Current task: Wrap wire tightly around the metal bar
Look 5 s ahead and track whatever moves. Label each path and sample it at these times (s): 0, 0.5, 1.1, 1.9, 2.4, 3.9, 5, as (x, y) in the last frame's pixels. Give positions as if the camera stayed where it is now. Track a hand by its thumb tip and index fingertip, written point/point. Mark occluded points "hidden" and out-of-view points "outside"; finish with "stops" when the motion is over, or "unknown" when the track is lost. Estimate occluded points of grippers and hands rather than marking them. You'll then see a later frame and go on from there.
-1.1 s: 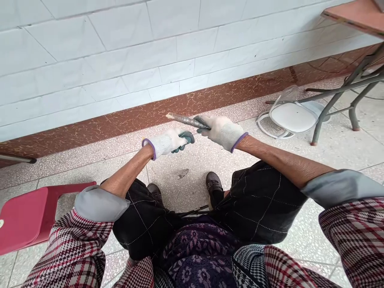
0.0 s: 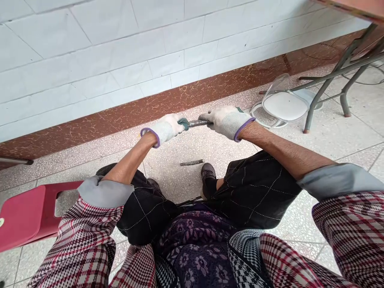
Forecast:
thick wire-wrapped metal bar: (201, 122) (205, 129) (206, 112) (203, 119) (200, 119) (197, 116) (199, 124)
thin metal rod wound with wire: (191, 162) (171, 158) (194, 164) (177, 161) (167, 160) (180, 160) (172, 162)
left hand: (183, 130)/(185, 130) (183, 135)/(185, 134) (197, 149)/(203, 141) unknown
right hand: (209, 125)/(204, 124) (217, 131)/(212, 131) (201, 118)/(200, 121) (210, 124)/(203, 117) (205, 135)/(196, 128) (192, 126)/(193, 120) (202, 134)/(195, 125)

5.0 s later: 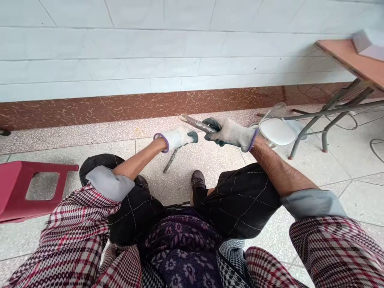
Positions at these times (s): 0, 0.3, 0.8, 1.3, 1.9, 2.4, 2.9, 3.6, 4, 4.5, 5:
thick wire-wrapped metal bar: (205, 128) (208, 120) (207, 115) (206, 140) (210, 119) (204, 144) (201, 127) (204, 123) (202, 136) (211, 118) (203, 145)
thin metal rod wound with wire: (170, 161) (175, 161) (172, 159) (172, 159) (173, 168) (165, 152) (173, 166) (171, 161) (169, 154) (167, 152) (166, 150)
left hand: (195, 141)/(196, 141) (196, 137)/(195, 139) (195, 135)/(195, 137) (191, 133)/(189, 133) (193, 140)/(194, 141) (182, 136)/(184, 134) (194, 140)/(193, 142) (194, 142)/(198, 142) (188, 138)/(191, 137) (194, 144)/(198, 141) (185, 135)/(188, 132)
right hand: (206, 139)/(201, 129) (201, 132)/(200, 122) (206, 125)/(202, 109) (211, 147)/(199, 135) (202, 129)/(199, 118) (207, 148)/(199, 142) (197, 138)/(197, 132) (203, 129)/(200, 125) (210, 140)/(206, 139) (205, 124)/(201, 112) (207, 152)/(197, 144)

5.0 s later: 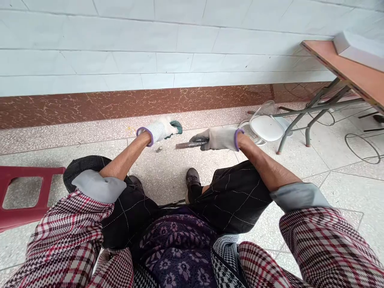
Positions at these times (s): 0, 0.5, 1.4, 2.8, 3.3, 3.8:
thick wire-wrapped metal bar: (197, 144) (199, 114) (198, 121) (197, 138) (202, 117) (199, 130)
thin metal rod wound with wire: (159, 150) (169, 155) (177, 156) (174, 150) stops
left hand: (178, 134)/(182, 131) (196, 137)/(198, 138) (193, 140)/(194, 140) (181, 133)/(186, 130) (195, 135)/(197, 134) (179, 124)/(181, 123)
right hand: (201, 151)/(191, 143) (198, 123)/(193, 109) (199, 130)/(195, 123) (205, 144)/(194, 138) (198, 129)/(192, 113) (206, 137)/(194, 130)

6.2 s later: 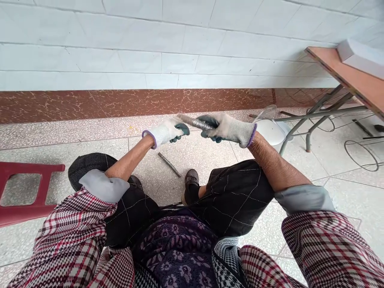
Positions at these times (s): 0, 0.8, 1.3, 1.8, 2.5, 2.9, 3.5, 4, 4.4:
thick wire-wrapped metal bar: (203, 123) (200, 138) (200, 121) (199, 130) (201, 121) (202, 148) (200, 137) (204, 135) (203, 120)
thin metal rod wound with wire: (169, 165) (170, 163) (164, 167) (165, 166) (168, 168) (165, 162) (168, 167) (165, 161) (174, 157)
left hand: (185, 136)/(189, 134) (183, 138)/(185, 136) (193, 140)/(194, 141) (185, 135)/(188, 134) (195, 145)/(198, 145) (183, 139)/(183, 138) (190, 142)/(189, 142) (189, 136)/(188, 134) (197, 145)/(196, 145)

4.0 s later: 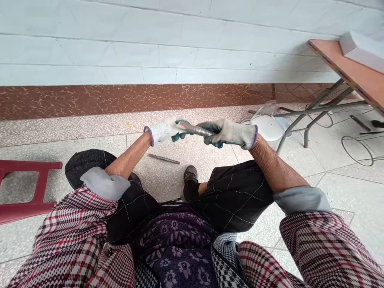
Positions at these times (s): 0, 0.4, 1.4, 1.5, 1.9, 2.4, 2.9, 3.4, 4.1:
thick wire-wrapped metal bar: (203, 132) (201, 116) (167, 92) (163, 94) (159, 108) (142, 98) (147, 108) (163, 89) (160, 98)
thin metal rod wound with wire: (164, 158) (172, 154) (169, 143) (169, 143) (169, 143) (169, 143) (169, 143) (169, 143) (163, 146)
left hand: (187, 133)/(186, 130) (195, 142)/(195, 142) (175, 105)/(175, 106) (172, 106)/(172, 106) (166, 109)/(166, 108) (153, 88)/(159, 93) (155, 99)/(156, 99) (153, 78)/(150, 73) (154, 88)/(152, 82)
right hand: (205, 145)/(197, 136) (196, 126)/(192, 115) (169, 109)/(165, 91) (166, 114)/(163, 99) (170, 111)/(164, 105) (160, 108)/(159, 110) (171, 114)/(168, 118) (162, 101)/(161, 106) (175, 98)/(171, 100)

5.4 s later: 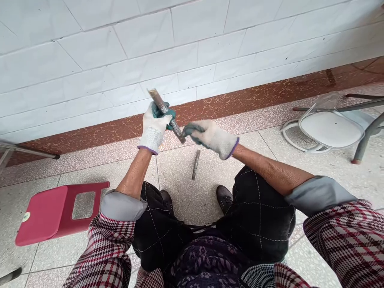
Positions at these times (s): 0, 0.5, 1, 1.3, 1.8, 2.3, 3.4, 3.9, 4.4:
thick wire-wrapped metal bar: (168, 117) (176, 130) (183, 136) (182, 121) (173, 136) (199, 166) (189, 130) (184, 128) (192, 152)
thin metal rod wound with wire: (196, 165) (196, 165) (196, 165) (201, 169) (219, 178) (230, 178) (221, 178) stops
left hand: (174, 113)/(168, 104) (181, 112)/(185, 116) (194, 121)/(195, 124) (185, 134)/(183, 127) (173, 144)/(170, 140) (191, 166)/(191, 163) (193, 144)/(190, 140) (181, 139)/(178, 134) (184, 151)/(184, 149)
right hand: (190, 134)/(185, 137) (190, 128)/(191, 133) (191, 118)/(199, 121) (201, 125)/(200, 127) (214, 142)/(210, 143) (229, 137)/(224, 139) (214, 139)/(207, 140) (208, 142)/(205, 144) (216, 145)/(212, 146)

